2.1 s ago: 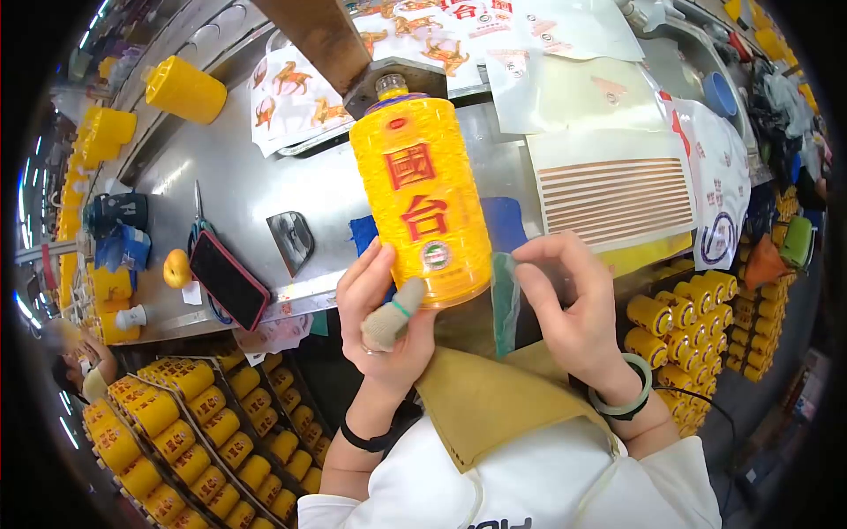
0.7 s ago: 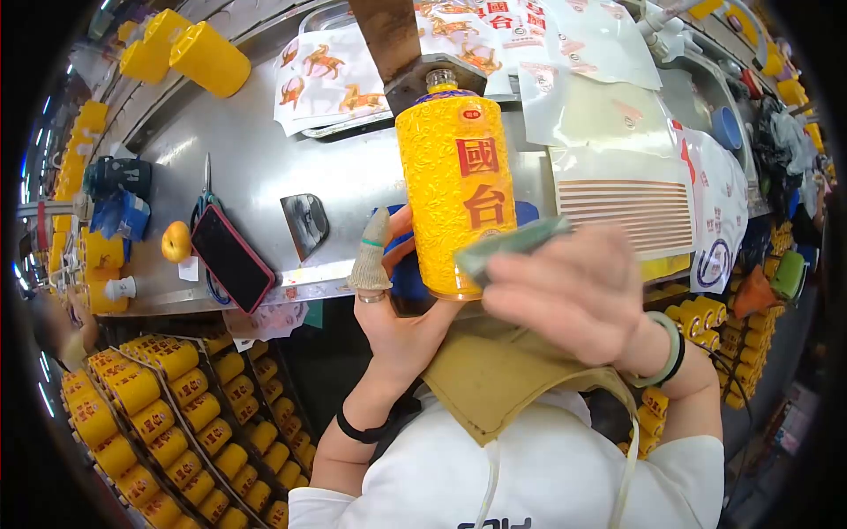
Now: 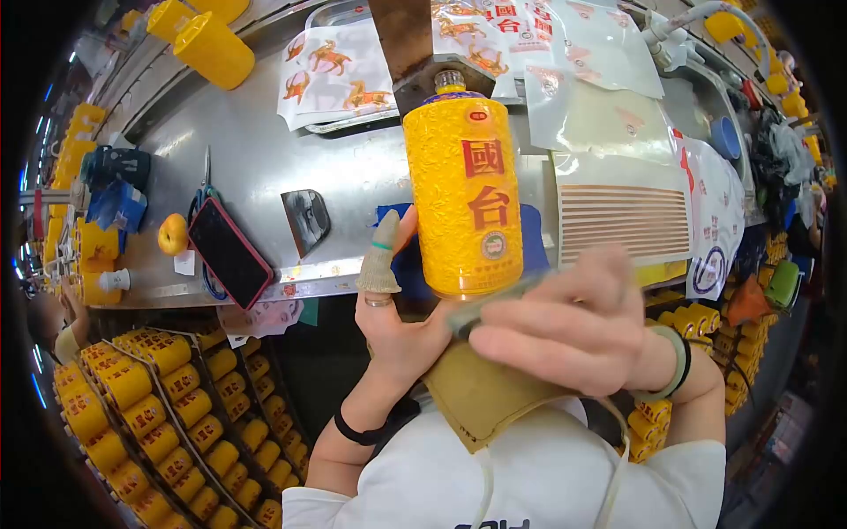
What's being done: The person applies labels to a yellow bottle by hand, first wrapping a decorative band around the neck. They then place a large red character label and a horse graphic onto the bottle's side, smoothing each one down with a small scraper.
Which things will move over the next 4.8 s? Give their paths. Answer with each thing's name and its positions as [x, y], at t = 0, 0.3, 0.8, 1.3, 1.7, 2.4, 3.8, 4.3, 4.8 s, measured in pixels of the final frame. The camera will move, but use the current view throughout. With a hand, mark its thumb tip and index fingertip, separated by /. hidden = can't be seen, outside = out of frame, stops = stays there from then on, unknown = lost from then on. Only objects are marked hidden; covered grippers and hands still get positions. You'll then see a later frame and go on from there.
green and black scraper: [500, 302] [504, 295] [512, 275] [520, 312] [551, 301] [543, 312] [575, 235] [494, 172] [517, 114]
left hand: [467, 283]/[399, 217] [463, 284]/[402, 220] [453, 285]/[401, 220] [455, 286]/[395, 216] [479, 296]/[490, 267] [458, 287]/[419, 228] [477, 285]/[452, 228] [488, 293]/[397, 202] [475, 286]/[399, 203]
right hand: [519, 342]/[497, 322] [524, 334]/[505, 318] [524, 328]/[507, 314] [527, 303]/[534, 277] [565, 290]/[570, 269] [544, 302]/[551, 282] [574, 248]/[580, 197] [537, 216]/[525, 213] [556, 131]/[545, 109]

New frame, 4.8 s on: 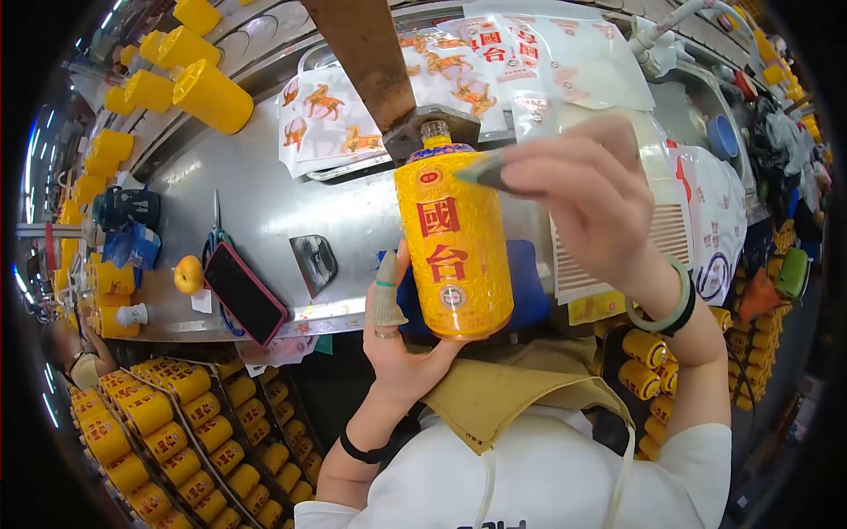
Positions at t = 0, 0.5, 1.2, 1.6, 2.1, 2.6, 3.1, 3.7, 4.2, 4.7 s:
green and black scraper: [492, 172] [510, 235] [523, 204] [428, 191] [470, 131] [493, 57] [617, 216] [490, 72] [485, 55] [479, 38]
left hand: [472, 322]/[395, 254] [466, 320]/[398, 254] [473, 317]/[401, 247] [477, 319]/[388, 252] [468, 318]/[390, 245] [478, 315]/[396, 246] [491, 314]/[395, 244] [469, 314]/[428, 253] [472, 313]/[423, 246] [475, 311]/[411, 241]
right hand: [533, 181]/[517, 167] [523, 228]/[517, 203] [526, 225]/[521, 194] [455, 222]/[432, 179] [479, 169]/[463, 139] [506, 89]/[494, 43] [620, 194]/[615, 167] [475, 84]/[477, 80] [436, 70]/[435, 55] [458, 46]/[457, 39]

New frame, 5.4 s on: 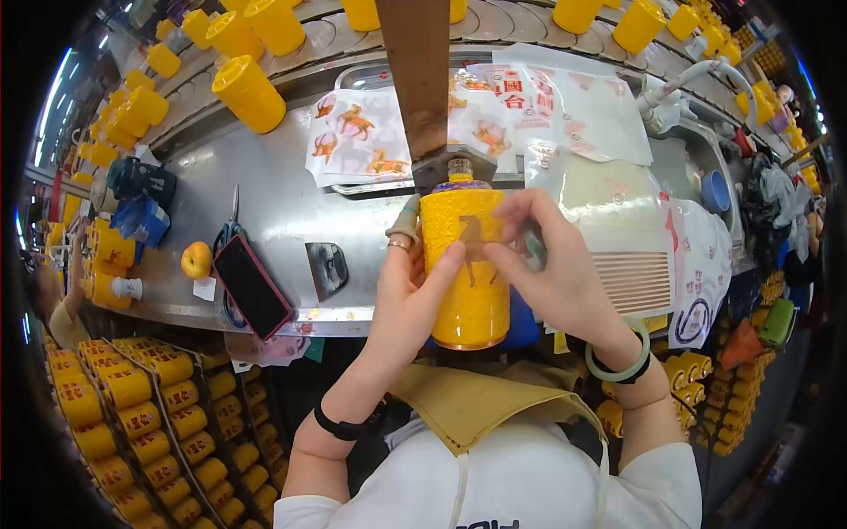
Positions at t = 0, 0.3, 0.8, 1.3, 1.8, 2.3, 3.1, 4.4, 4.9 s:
left hand: [458, 249]/[430, 199] [451, 247]/[430, 202] [448, 249]/[432, 200] [463, 284]/[424, 216] [468, 287]/[424, 215] [464, 278]/[423, 213] [451, 266]/[424, 216] [449, 254]/[427, 217] [451, 253]/[425, 215]
right hand: [497, 248]/[503, 218] [493, 248]/[501, 230] [491, 250]/[502, 229] [493, 247]/[504, 235] [488, 250]/[506, 240] [491, 247]/[507, 239] [504, 236]/[504, 238] stops

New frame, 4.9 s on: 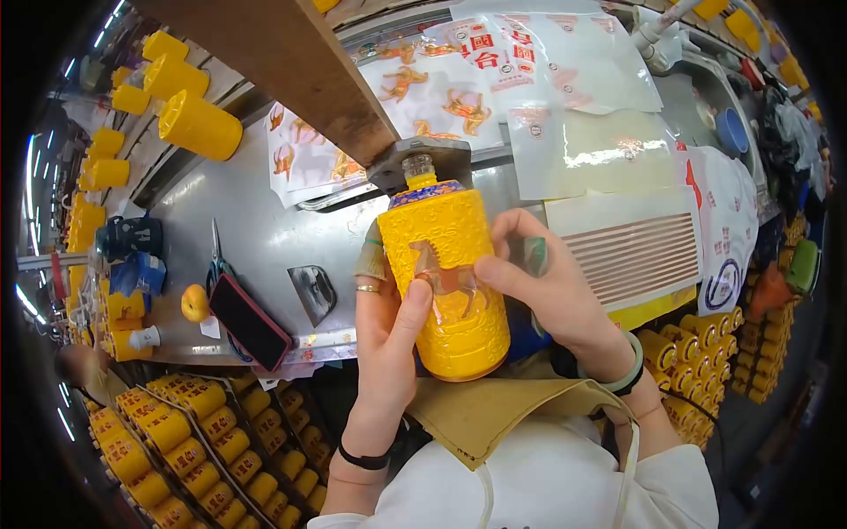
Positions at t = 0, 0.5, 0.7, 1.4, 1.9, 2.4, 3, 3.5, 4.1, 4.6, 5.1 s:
green and black scraper: [533, 255] [418, 238] [447, 240] [541, 247] [536, 262] [497, 290] [449, 313] [437, 326] [548, 246] [517, 291] [430, 263]
horse decal: [449, 279] [452, 278] [451, 281] [437, 281] [428, 281] [438, 275] [463, 263] [439, 266] [433, 279] [432, 276] [443, 274]
left hand: [421, 280]/[392, 229] [425, 280]/[393, 222] [406, 285]/[392, 229] [479, 351]/[411, 281] [483, 353]/[465, 278] [475, 339]/[397, 274] [479, 355]/[375, 283] [464, 356]/[385, 278] [489, 363]/[392, 273] [474, 342]/[446, 284] [467, 353]/[384, 290]
right hand: [476, 268]/[486, 251] [457, 230]/[414, 205] [473, 257]/[433, 238] [553, 239]/[553, 204] [548, 239]/[545, 218] [510, 261]/[500, 231] [482, 348]/[456, 364] [486, 356]/[461, 365] [550, 232]/[553, 206] [525, 273]/[521, 244] [451, 283]/[417, 242]

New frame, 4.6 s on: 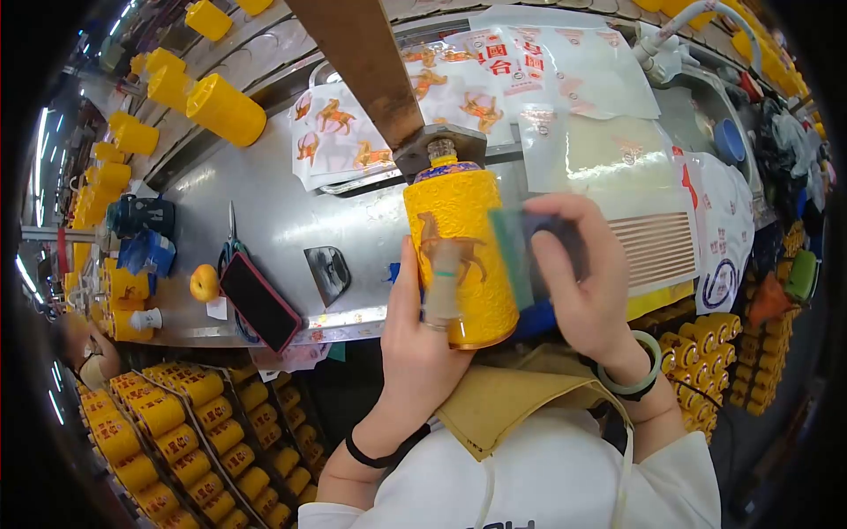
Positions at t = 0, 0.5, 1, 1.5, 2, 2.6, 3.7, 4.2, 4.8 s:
green and black scraper: [529, 254] [455, 221] [613, 220] hidden hidden [612, 273] [538, 293] stops
horse decal: [450, 249] [457, 247] [465, 246] [456, 253] [457, 252] [467, 240] stops
small gold text decal: hidden hidden hidden hidden hidden [541, 258] [485, 297] [481, 302] [479, 303]
left hand: [485, 317]/[464, 251] [478, 327]/[406, 257] [485, 328]/[403, 258] [475, 324]/[414, 261] [478, 323]/[414, 260] [473, 322]/[418, 257] [479, 296]/[420, 231] [457, 305]/[408, 241] [462, 310]/[413, 244]
right hand: [536, 238]/[532, 211] [472, 241]/[446, 199] [599, 233]/[601, 194] [678, 133]/[683, 125] [689, 126]/[691, 119] [566, 264]/[575, 254] [489, 302]/[513, 283] stops

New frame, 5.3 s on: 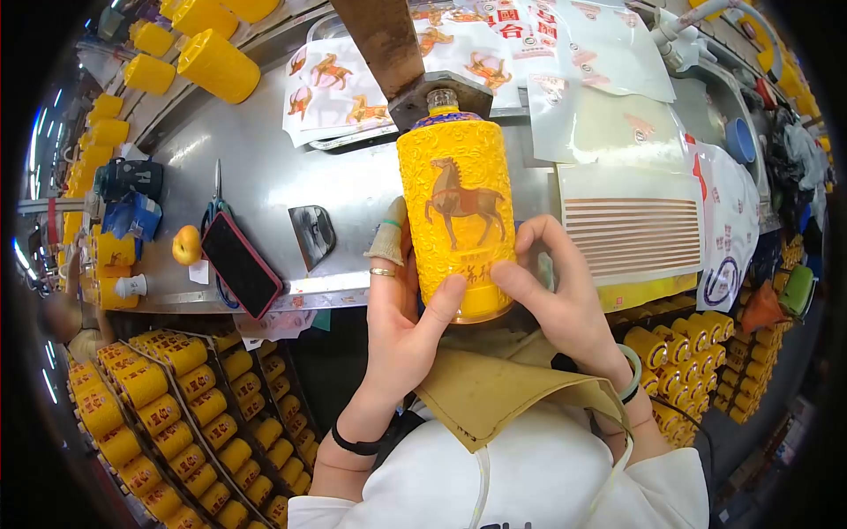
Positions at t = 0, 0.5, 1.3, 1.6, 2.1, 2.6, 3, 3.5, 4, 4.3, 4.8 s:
green and black scraper: [544, 268] [544, 269] [478, 234] [505, 203] [703, 110] hidden hidden hidden [705, 241] [756, 183] hidden
horse decal: [464, 202] [465, 204] [449, 195] [455, 204] [447, 213] [471, 207] stops
small white decal sheet: hidden hidden hidden hidden [703, 46] [671, 49] [752, 93] [691, 178] [696, 174] [736, 155] [697, 8]
left hand: [463, 278]/[409, 204] [462, 279]/[410, 205] [484, 277]/[392, 202] [490, 288]/[399, 211] [476, 304]/[490, 263] [479, 318]/[360, 235] [429, 293]/[317, 204] [455, 310]/[341, 201] [458, 306]/[352, 189] unknown
right hand: [491, 272]/[517, 256] [491, 271]/[517, 255] [506, 235]/[471, 204] [543, 208]/[518, 180] [681, 95]/[693, 103] [675, 38]/[678, 43] [762, 82]/[761, 73] [699, 229]/[703, 223] [705, 227]/[710, 213] [764, 145]/[753, 128] [730, 39]/[729, 33]

